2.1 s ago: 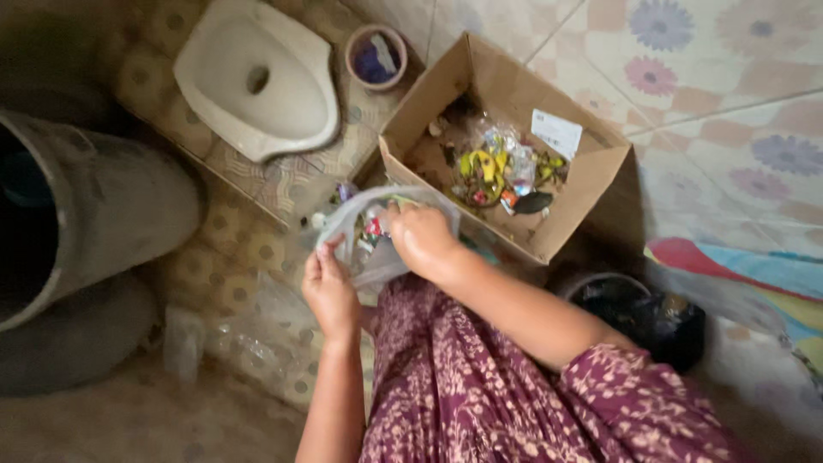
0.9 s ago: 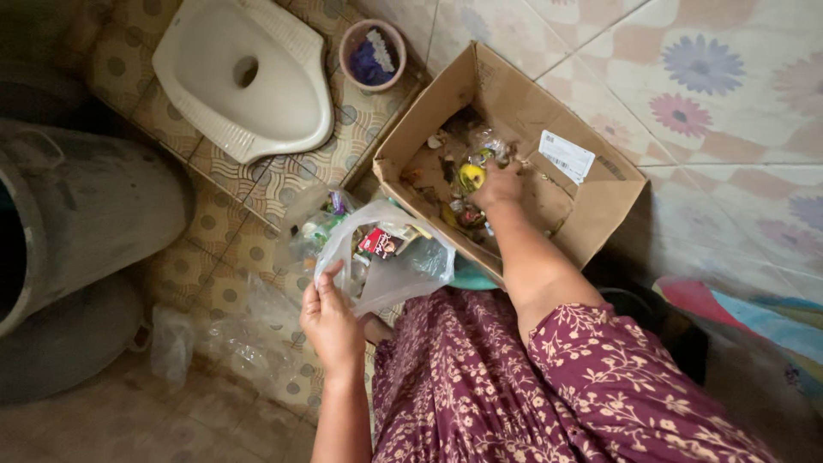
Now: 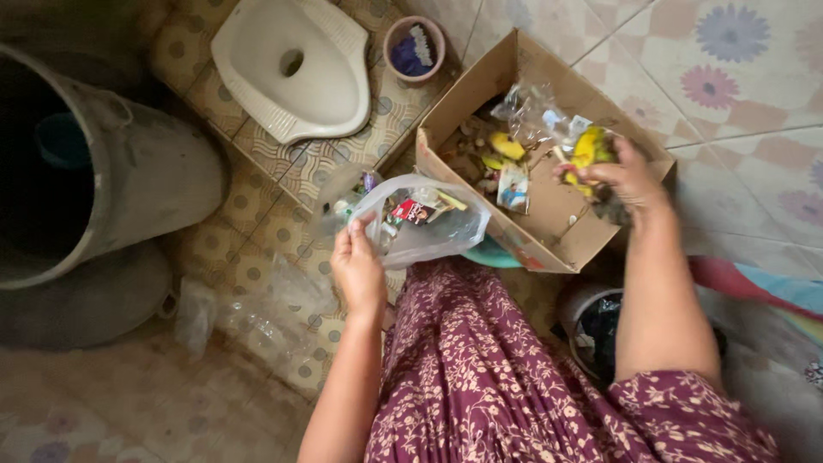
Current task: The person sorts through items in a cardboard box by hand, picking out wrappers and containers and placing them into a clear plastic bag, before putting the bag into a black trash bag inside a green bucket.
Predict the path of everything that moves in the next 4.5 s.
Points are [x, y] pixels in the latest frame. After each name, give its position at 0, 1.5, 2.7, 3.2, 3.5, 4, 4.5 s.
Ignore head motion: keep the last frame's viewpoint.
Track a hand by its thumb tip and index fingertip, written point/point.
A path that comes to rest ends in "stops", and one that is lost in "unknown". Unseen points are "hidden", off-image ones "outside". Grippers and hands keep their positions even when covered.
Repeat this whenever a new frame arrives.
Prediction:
translucent white plastic bag: [422, 221] [403, 230] [399, 221] [401, 224] stops
bunch of banana peels and silvery wrappers: [581, 154] [402, 215] [401, 200] [407, 203] stops
bunch of orange and yellow peels with clear film: [504, 150] [504, 150] [490, 178] [487, 185] [498, 183] [495, 190] [490, 193]
left hand: [355, 224]/[371, 216] [346, 232]/[362, 225] [340, 236]/[354, 230] [343, 238]/[357, 231] [345, 237]/[358, 231] [349, 238]/[363, 231] [342, 237]/[356, 230]
right hand: [586, 174]/[585, 142] [447, 205]/[433, 196] [461, 150]/[482, 130] [451, 206]/[436, 200] [492, 205]/[485, 196] [489, 224]/[485, 182] [493, 207]/[485, 187]

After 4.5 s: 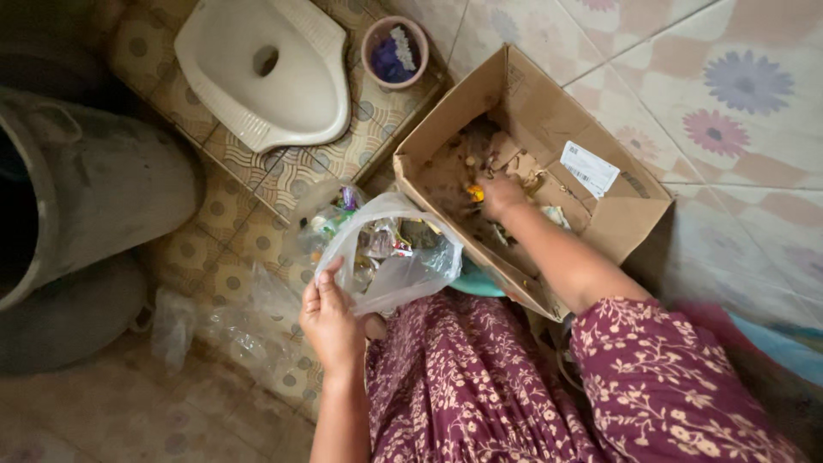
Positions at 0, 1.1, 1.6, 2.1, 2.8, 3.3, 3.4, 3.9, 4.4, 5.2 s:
translucent white plastic bag: [392, 255] [409, 251] [384, 248] [387, 251] [396, 253] [389, 244] [388, 243] [390, 247] [393, 251] [396, 251]
bunch of orange and yellow peels with clear film: [486, 192] [582, 181] [392, 265] [366, 251] [392, 260] [389, 241] [388, 238] [388, 244] [392, 249] [394, 251]
small blue and white carton: [554, 219] [554, 219] [554, 219] [554, 219] [533, 183] [492, 140] hidden hidden hidden [500, 199]
left hand: [324, 274]/[339, 262] [341, 254]/[362, 244] [328, 254]/[346, 241] [326, 257]/[345, 245] [321, 267]/[339, 255] [319, 264]/[335, 253] [319, 263]/[336, 252] [322, 264]/[339, 253] [324, 268]/[340, 257] [326, 270]/[344, 259]
right hand: [489, 205]/[480, 183] [569, 198]/[577, 162] [380, 269]/[386, 238] [377, 276]/[371, 210] [527, 197]/[539, 165] [487, 160]/[500, 133] [474, 155]/[494, 126] [449, 217]/[441, 204] [499, 188]/[490, 157] [500, 209]/[495, 187]

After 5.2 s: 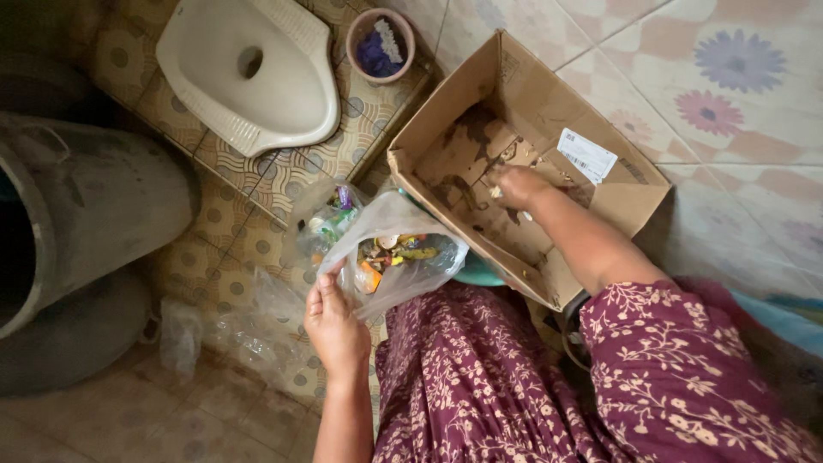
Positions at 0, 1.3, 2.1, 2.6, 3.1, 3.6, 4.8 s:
bunch of orange and yellow peels with clear film: [388, 256] hidden [362, 269] [363, 268] [366, 285] [365, 284] [363, 275]
small blue and white carton: [496, 192] hidden [401, 266] [399, 260] [407, 279] [410, 278] [406, 269]
dark brown peel strip: hidden [457, 194] [457, 194] [455, 197] [452, 312] hidden hidden
right hand: [498, 201]/[492, 179] [350, 264]/[350, 237] [496, 160]/[503, 150] [462, 195]/[456, 185] [439, 257]/[433, 235] [501, 177]/[497, 167] [471, 201]/[475, 192]

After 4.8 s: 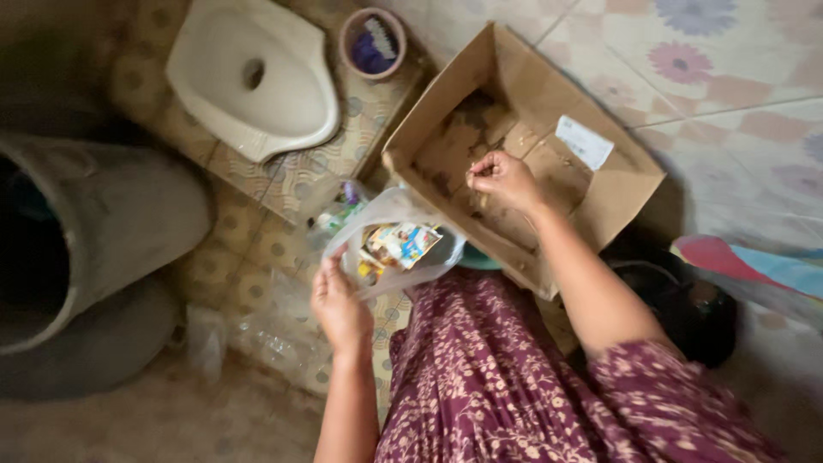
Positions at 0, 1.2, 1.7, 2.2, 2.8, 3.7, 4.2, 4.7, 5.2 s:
brown cardboard box: [519, 157] [510, 196] [503, 251] [454, 321] [398, 346] [516, 447] [521, 353] [508, 334] [494, 301]
translucent white plastic bag: [392, 243] [363, 267] [355, 309] [363, 349] [343, 328] [398, 319] [358, 353] [364, 345] [354, 353]
bunch of orange and yellow peels with clear film: [372, 257] [344, 269] [334, 306] [346, 342] hidden hidden hidden hidden hidden
small blue and white carton: [409, 243] [377, 259] [370, 296] [374, 337] [354, 316] [412, 321] hidden hidden hidden
left hand: [328, 261]/[345, 249] [289, 278]/[305, 261] [272, 322]/[287, 301] [300, 348]/[314, 334] [282, 319]/[298, 306] [352, 312]/[361, 306] [394, 332]/[391, 323] [399, 335]/[395, 332] [392, 343]/[395, 340]
right hand: [471, 185]/[474, 176] [549, 255]/[561, 232] [529, 334]/[519, 319] [517, 350]/[530, 327] [538, 393]/[553, 371] outside outside [661, 340]/[681, 351] [634, 304]/[648, 275]

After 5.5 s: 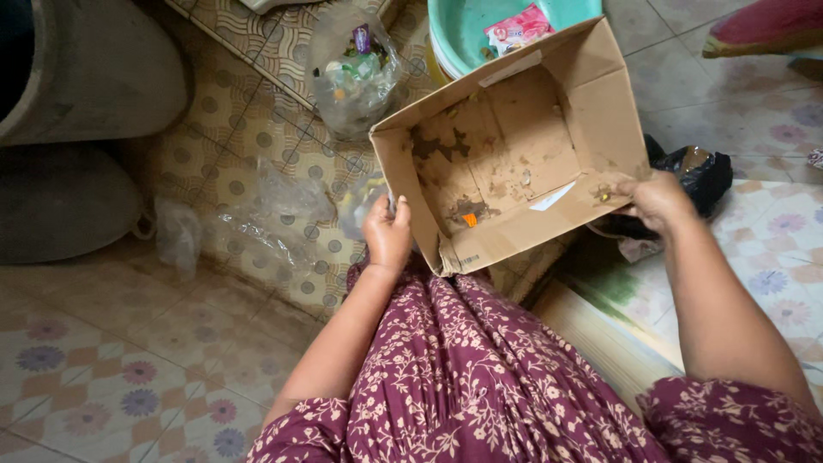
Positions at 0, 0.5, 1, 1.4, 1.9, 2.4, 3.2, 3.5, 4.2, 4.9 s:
brown cardboard box: [512, 150] [511, 139] [608, 49] outside outside outside outside outside outside outside
translucent white plastic bag: [361, 206] [359, 200] [435, 203] [454, 214] [448, 198] [441, 195] [399, 180] [390, 167] [415, 160] [424, 161]
left hand: [402, 199]/[403, 202] [403, 189]/[395, 175] [417, 187]/[408, 170] [451, 163]/[433, 133] [441, 125]/[439, 122] [405, 128]/[412, 121] [391, 123]/[378, 98] [368, 96]/[361, 103] [390, 54]/[397, 97] [427, 64]/[429, 52]
right hand: [616, 186]/[617, 174] [623, 191]/[630, 174] [638, 177]/[654, 163] [490, 145]/[489, 135] [483, 120]/[473, 105] [512, 107]/[509, 93] [554, 97]/[535, 92] [559, 106]/[536, 104] [542, 118]/[517, 111] [535, 134]/[523, 122]

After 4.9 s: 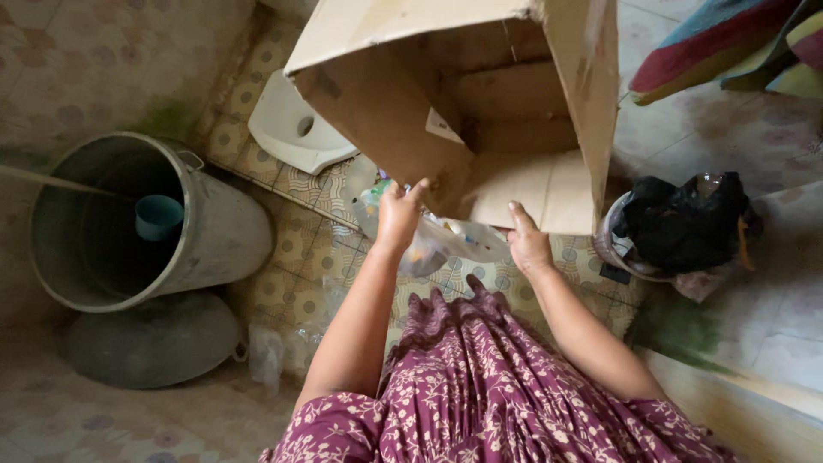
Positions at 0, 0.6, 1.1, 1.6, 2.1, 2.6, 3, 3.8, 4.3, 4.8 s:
brown cardboard box: [473, 96] [500, 106] [467, 110] [441, 99] [425, 135] outside outside outside outside outside
translucent white plastic bag: [440, 244] [440, 249] [436, 246] [445, 241] [456, 182] [468, 120] [469, 112] [493, 75] [498, 80] [472, 72]
left hand: [421, 182]/[423, 176] [409, 180]/[417, 176] [397, 180]/[405, 173] [387, 183]/[394, 176] [409, 152]/[412, 151] [400, 56]/[401, 54] [427, 40]/[415, 22] outside [437, 20]/[426, 20] [432, 56]/[425, 58]
right hand: [512, 205]/[507, 203] [549, 201]/[522, 195] [513, 224]/[520, 215] [497, 234]/[497, 226] [526, 161]/[516, 158] [550, 56]/[542, 52] [543, 29]/[542, 25] outside [543, 7]/outside [546, 14]/[541, 8]

